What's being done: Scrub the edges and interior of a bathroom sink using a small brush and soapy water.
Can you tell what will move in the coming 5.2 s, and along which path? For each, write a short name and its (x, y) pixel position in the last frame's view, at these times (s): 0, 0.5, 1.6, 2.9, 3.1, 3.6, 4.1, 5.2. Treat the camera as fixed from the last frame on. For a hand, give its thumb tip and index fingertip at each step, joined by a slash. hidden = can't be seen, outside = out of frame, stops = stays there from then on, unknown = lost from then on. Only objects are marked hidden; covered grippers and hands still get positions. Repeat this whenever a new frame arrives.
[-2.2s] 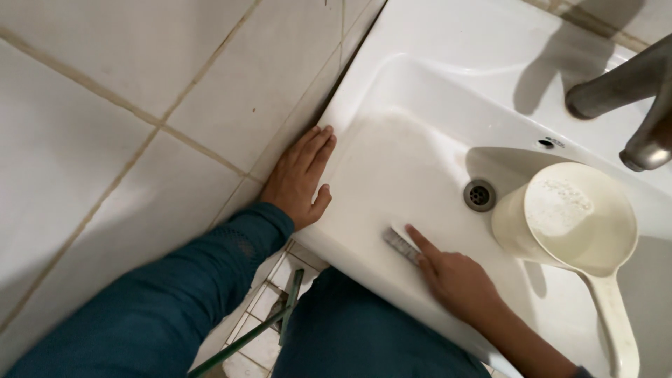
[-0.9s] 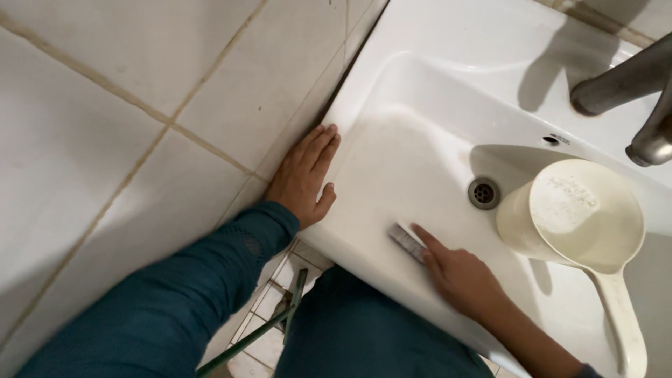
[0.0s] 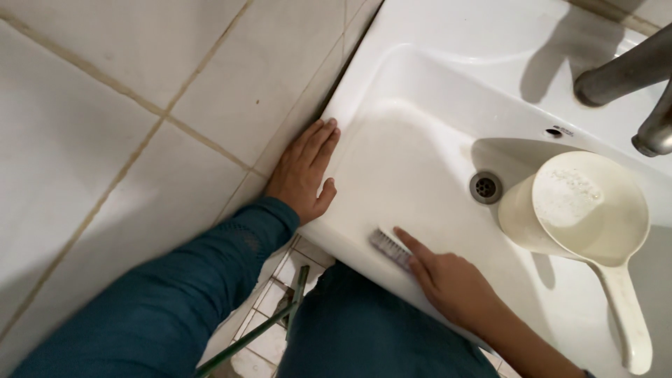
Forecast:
small white scrub brush: (392, 247) (392, 237) (422, 247) (421, 242) (397, 235) (421, 240) (414, 253) (381, 242)
right hand: (411, 257)/(399, 226) (408, 247)/(401, 221) (437, 257)/(429, 231) (438, 251)/(430, 225) (415, 245)/(406, 217) (438, 247)/(429, 222) (434, 263)/(422, 232) (403, 254)/(393, 220)

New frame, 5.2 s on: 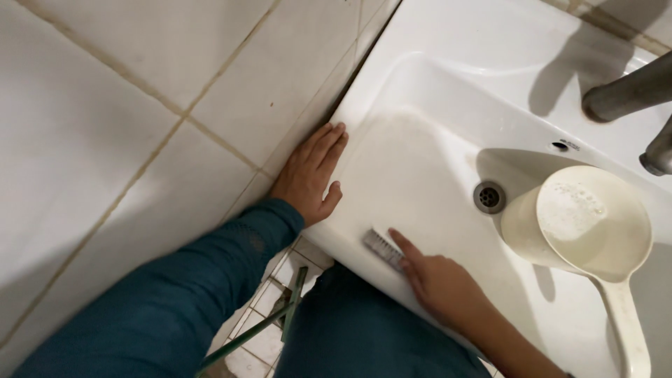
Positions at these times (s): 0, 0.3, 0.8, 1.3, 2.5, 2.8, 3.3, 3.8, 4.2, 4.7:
small white scrub brush: (383, 249) (426, 251) (390, 258) (386, 240) (424, 230) (396, 244) (427, 229) (406, 262) (421, 231) (430, 252)
right hand: (405, 262)/(396, 227) (441, 262)/(435, 235) (409, 272)/(399, 236) (403, 252)/(396, 220) (438, 240)/(435, 214) (413, 254)/(405, 226) (441, 240)/(438, 216) (426, 271)/(410, 239) (434, 243)/(429, 216) (447, 263)/(440, 234)

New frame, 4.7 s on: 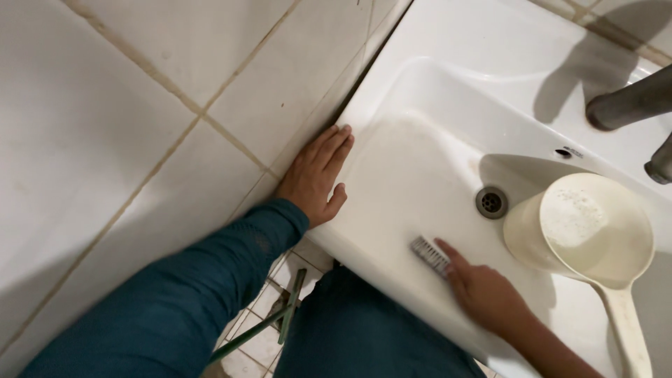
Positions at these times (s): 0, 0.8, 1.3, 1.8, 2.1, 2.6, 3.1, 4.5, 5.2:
small white scrub brush: (432, 255) (428, 257) (404, 248) (434, 238) (406, 243) (407, 265) (416, 256) (428, 209) (431, 199)
left hand: (340, 185)/(350, 137) (338, 185)/(348, 135) (338, 186)/(348, 136) (338, 186)/(348, 136) (337, 185)/(348, 135) (337, 185)/(349, 136) (337, 187)/(351, 138) outside outside
right hand: (449, 267)/(442, 238) (444, 267)/(438, 241) (421, 259)/(412, 230) (448, 250)/(443, 222) (420, 254)/(415, 227) (424, 269)/(414, 255) (438, 266)/(423, 249) (447, 218)/(431, 195) (449, 207)/(431, 185)

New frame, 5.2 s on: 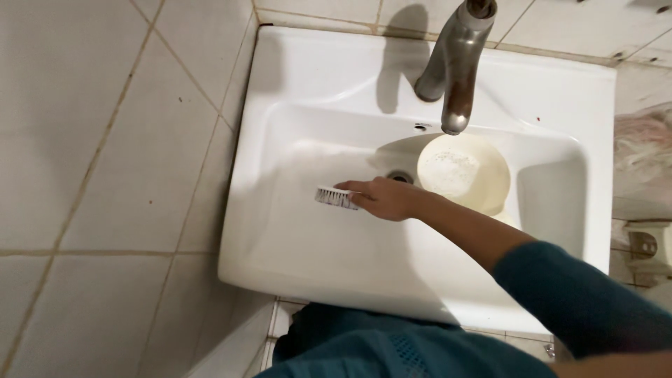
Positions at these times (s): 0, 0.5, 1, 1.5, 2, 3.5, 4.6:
small white scrub brush: (338, 196) (376, 190) (444, 173) (452, 166) (450, 182) (406, 196) (324, 252)
left hand: (661, 350)/outside (597, 323)/(595, 325) (342, 254)/(337, 227) (291, 241)/(286, 226) (311, 242)/(305, 214) (237, 222)/(234, 196) (236, 238)/(231, 198)
right hand: (352, 196)/(335, 185) (397, 198)/(379, 178) (467, 197)/(457, 165) (487, 181)/(473, 162) (455, 187)/(458, 189) (443, 218)/(434, 227) (354, 260)/(330, 239)

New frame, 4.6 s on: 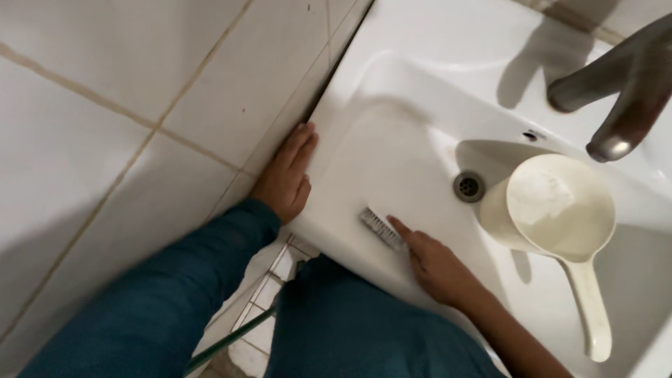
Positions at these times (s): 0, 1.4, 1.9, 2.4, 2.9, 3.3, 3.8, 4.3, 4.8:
small white scrub brush: (381, 227) (382, 226) (369, 224) (393, 218) (400, 224) (364, 229) (373, 215) (373, 217) (377, 218)
right hand: (412, 248)/(391, 215) (404, 239)/(391, 207) (391, 238)/(379, 208) (413, 233)/(405, 204) (418, 241)/(409, 209) (385, 247)/(373, 212) (389, 229)/(385, 203) (394, 230)/(382, 201) (399, 232)/(384, 202)

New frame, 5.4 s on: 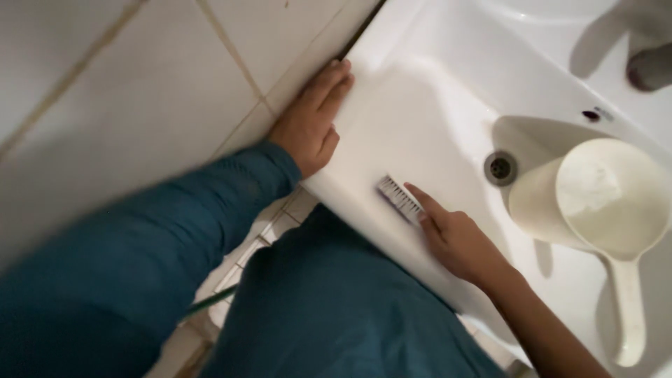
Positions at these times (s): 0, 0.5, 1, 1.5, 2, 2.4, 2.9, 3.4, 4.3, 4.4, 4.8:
small white scrub brush: (401, 200) (391, 192) (399, 188) (403, 199) (370, 191) (396, 184) (369, 196) (367, 187) (387, 177) (377, 176) (384, 189)
left hand: (328, 126)/(350, 76) (329, 125)/(355, 77) (327, 126)/(353, 77) (326, 128)/(350, 80) (322, 124)/(347, 74) (322, 123)/(348, 75) (321, 118)/(344, 68) stops
right hand: (422, 212)/(412, 182) (409, 209)/(402, 174) (414, 205)/(411, 173) (420, 218)/(417, 184) (389, 208)/(384, 171) (412, 201)/(408, 168) (387, 212)/(379, 175) (383, 206)/(377, 169) (396, 196)/(402, 165) (384, 195)/(392, 167) (394, 208)/(394, 180)

